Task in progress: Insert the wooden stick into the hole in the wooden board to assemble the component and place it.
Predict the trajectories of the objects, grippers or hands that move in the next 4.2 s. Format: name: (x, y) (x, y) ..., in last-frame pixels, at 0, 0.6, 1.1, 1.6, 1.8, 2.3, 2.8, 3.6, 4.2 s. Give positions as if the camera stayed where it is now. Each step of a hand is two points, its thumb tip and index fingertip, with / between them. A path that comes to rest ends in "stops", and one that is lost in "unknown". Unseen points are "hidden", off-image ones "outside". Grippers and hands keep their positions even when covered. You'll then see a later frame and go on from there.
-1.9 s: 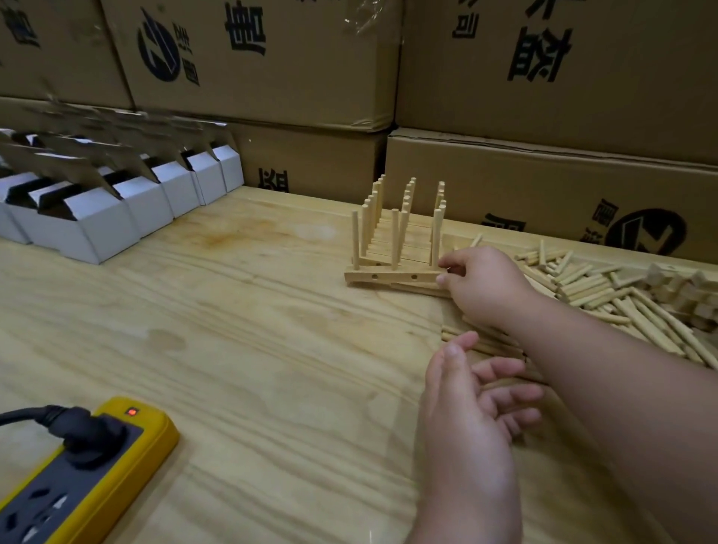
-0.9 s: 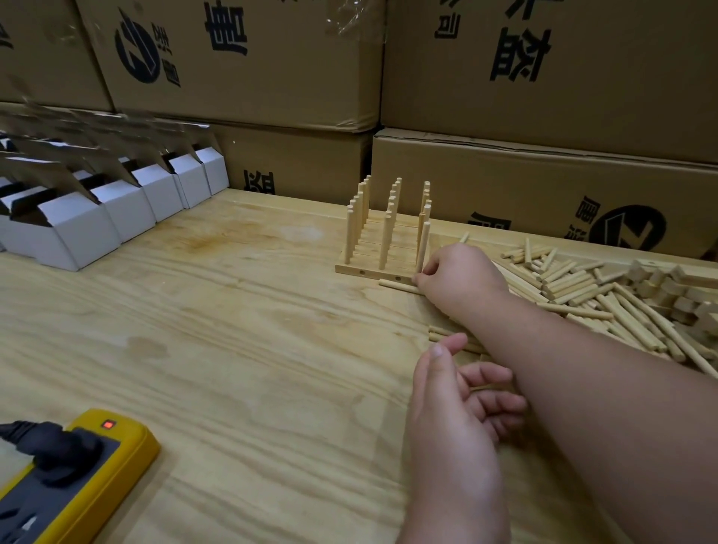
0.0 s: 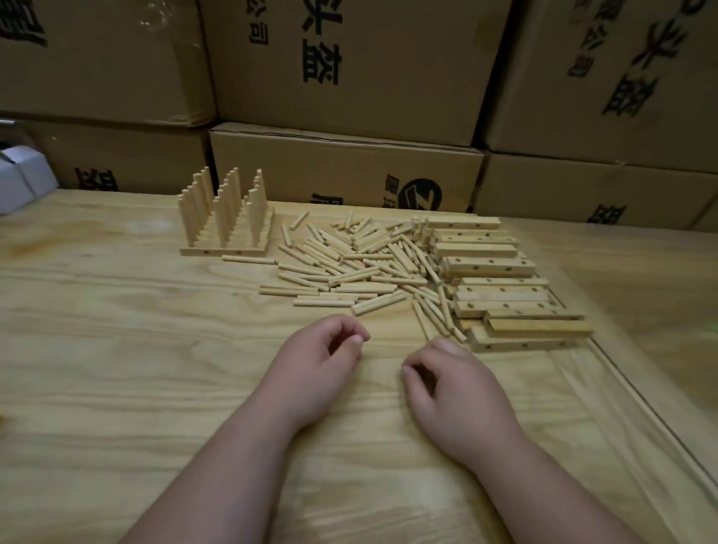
darker wooden board with holes: (541, 328) (535, 326) (507, 312) (369, 343) (309, 342) (322, 342) (332, 352) (333, 362) (335, 346)
wooden stick: (422, 321) (422, 321) (422, 321) (421, 323) (420, 324) (419, 327) (378, 315) (382, 311) (357, 272)
left hand: (359, 336)/(368, 338) (387, 371)/(384, 366) (396, 368)/(388, 348) (371, 338)/(377, 332) (321, 325)/(320, 332) (319, 312)/(348, 311) (327, 299)/(350, 313) (341, 309)/(347, 317) (321, 300)/(336, 306)
right hand: (404, 372)/(401, 374) (511, 352)/(510, 317) (477, 316)/(477, 297) (405, 329)/(395, 310) (415, 333)/(411, 313) (425, 337)/(426, 329) (403, 328)/(396, 328) (415, 317)/(404, 310) (421, 313)/(418, 294)

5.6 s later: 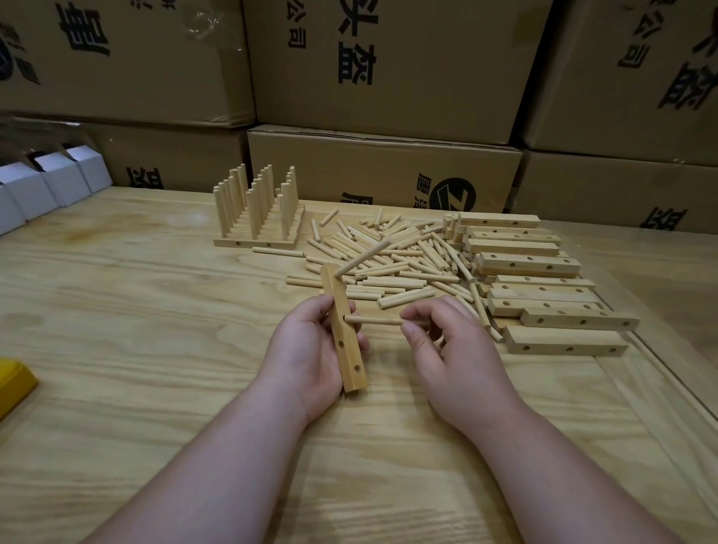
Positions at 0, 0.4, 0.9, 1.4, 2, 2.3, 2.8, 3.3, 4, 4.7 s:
darker wooden board with holes: (343, 329) (350, 324) (349, 323) (355, 325) (346, 324) (345, 324) (336, 321) (319, 316) (322, 312) (338, 311)
wooden stick: (363, 258) (391, 263) (389, 262) (402, 270) (382, 254) (381, 254) (363, 255) (330, 246) (349, 250) (322, 243)
wooden stick: (384, 321) (398, 317) (397, 319) (400, 321) (384, 304) (383, 303) (373, 297) (349, 285) (363, 294) (360, 271)
wooden stick: hidden hidden hidden hidden hidden (435, 319) (401, 333) (376, 337) (372, 346) (403, 304)
left hand: (339, 295)/(356, 296) (351, 288)/(359, 288) (350, 287)/(356, 285) (357, 290)/(361, 283) (342, 289)/(358, 296) (342, 288)/(359, 297) (330, 285)/(351, 300) (302, 283)/(321, 287) (307, 277)/(319, 271) (309, 294)/(328, 277)
right hand: (406, 326)/(399, 318) (412, 315)/(409, 315) (409, 319)/(406, 319) (407, 312)/(407, 320) (439, 332)/(455, 324) (442, 334)/(447, 330) (428, 332)/(420, 329) (407, 332)/(395, 332) (398, 336)/(387, 338) (375, 349)/(384, 342)

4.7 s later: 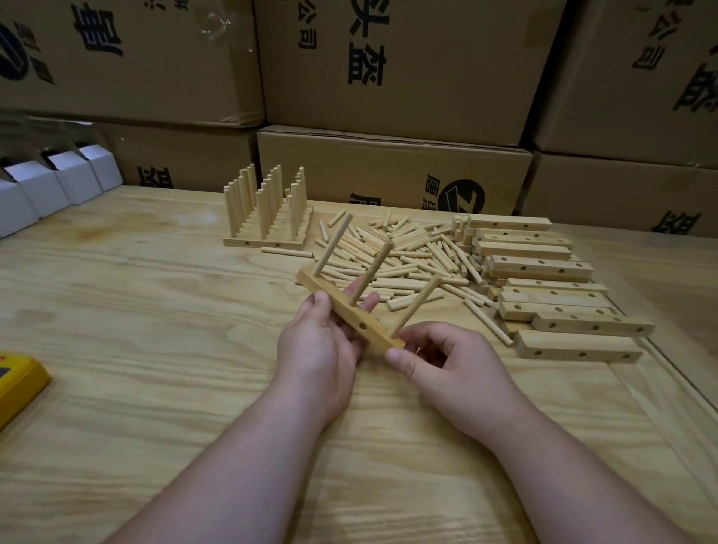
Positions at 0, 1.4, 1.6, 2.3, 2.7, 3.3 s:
darker wooden board with holes: (349, 313) hidden hidden hidden hidden (262, 249)
wooden stick: (333, 245) hidden hidden hidden hidden (242, 225)
wooden stick: (371, 273) hidden hidden hidden hidden (274, 228)
wooden stick: (414, 306) hidden hidden hidden hidden (309, 231)

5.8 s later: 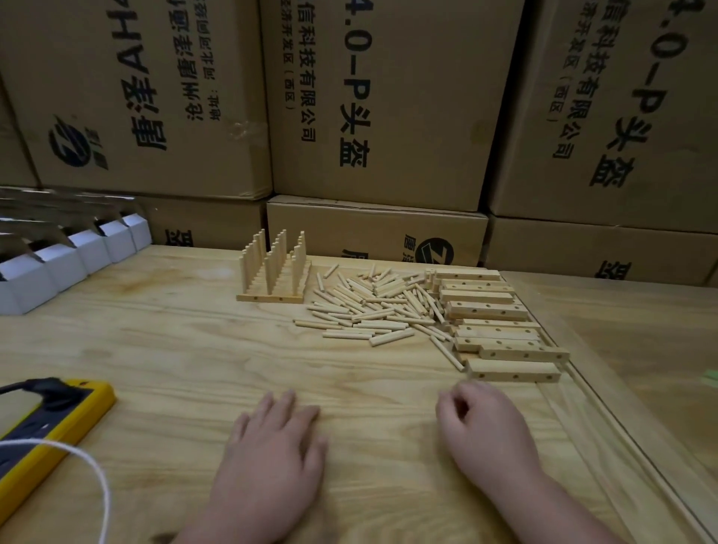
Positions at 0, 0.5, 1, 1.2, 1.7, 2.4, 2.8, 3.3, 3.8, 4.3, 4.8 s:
pale wooden board with holes: (513, 371) (513, 371) (512, 370) (512, 371) (458, 396) (377, 362) (359, 353) (351, 363) (365, 375) stops
wooden stick: (447, 353) (447, 353) (447, 353) (447, 353) (447, 353) hidden hidden (397, 364) (399, 335) stops

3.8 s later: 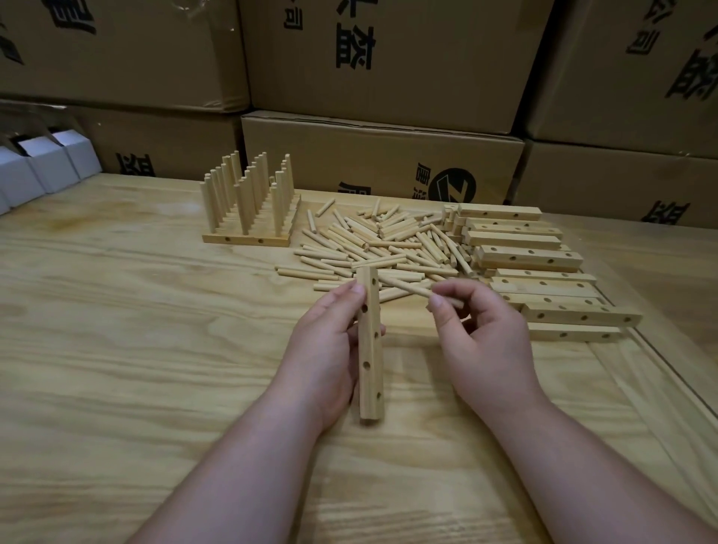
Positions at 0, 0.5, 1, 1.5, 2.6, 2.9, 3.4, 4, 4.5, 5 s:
pale wooden board with holes: (370, 342) (370, 348) (368, 348) (366, 347) (347, 329) (346, 331) (340, 318) (345, 289) (352, 283) (357, 287)
wooden stick: (421, 290) (431, 295) (429, 292) (427, 292) (359, 248) (371, 254) (361, 247) (346, 220) (385, 225) (386, 222)
wooden stick: hidden hidden hidden hidden (400, 317) (398, 317) (417, 313) (423, 283) (394, 279) (391, 281)
left hand: (363, 283)/(371, 280) (378, 288)/(382, 271) (376, 287)/(379, 271) (372, 289)/(381, 280) (331, 279)/(350, 287) (331, 279)/(345, 283) (330, 285)/(345, 287) (333, 274)/(358, 272) (348, 263)/(369, 265) (347, 272)/(372, 262)
right hand: (433, 300)/(430, 290) (445, 288)/(442, 284) (446, 288)/(444, 279) (442, 285)/(432, 289) (403, 313)/(396, 299) (401, 310)/(405, 300) (418, 307)/(416, 296) (421, 280)/(416, 274) (399, 285)/(400, 276) (397, 281)/(397, 280)

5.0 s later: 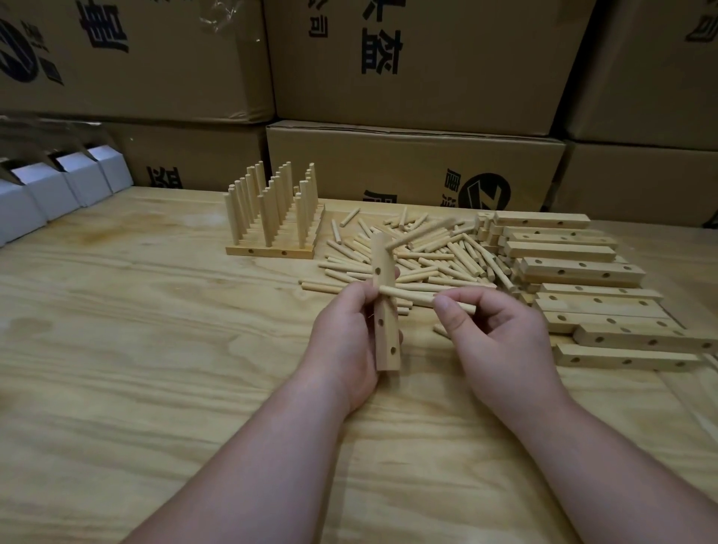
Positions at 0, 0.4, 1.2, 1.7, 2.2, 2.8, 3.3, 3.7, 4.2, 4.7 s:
pale wooden board with holes: (386, 303) (382, 294) (391, 289) (367, 291) (377, 285) (380, 284) (373, 284) (371, 281) (386, 277) (386, 274)
wooden stick: (418, 233) (433, 236) (450, 244) (384, 218) (425, 235) (428, 237) (418, 231) (418, 231) (440, 238) (442, 239)
wooden stick: (427, 299) (436, 299) (442, 293) (390, 255) (425, 281) (428, 283) (421, 275) (420, 276) (435, 289) (435, 290)
wooden stick: (442, 332) (442, 332) (442, 332) (441, 330) (419, 339) (422, 340) (420, 338) (421, 339) (422, 343) (411, 343)
left hand: (376, 288)/(403, 276) (377, 277)/(391, 284) (387, 271)/(398, 270) (356, 274)/(384, 283) (367, 266)/(381, 274) (368, 267)/(387, 264) (361, 268)/(396, 267) (362, 265)/(394, 261) (376, 264)/(411, 264) (374, 263)/(410, 257)
right hand: (434, 300)/(435, 300) (437, 302)/(439, 297) (448, 294)/(446, 295) (443, 327)/(448, 330) (400, 340)/(392, 334) (401, 336)/(395, 339) (412, 343)/(408, 341) (407, 339)/(400, 340) (412, 346)/(414, 350) (411, 341)/(396, 350)

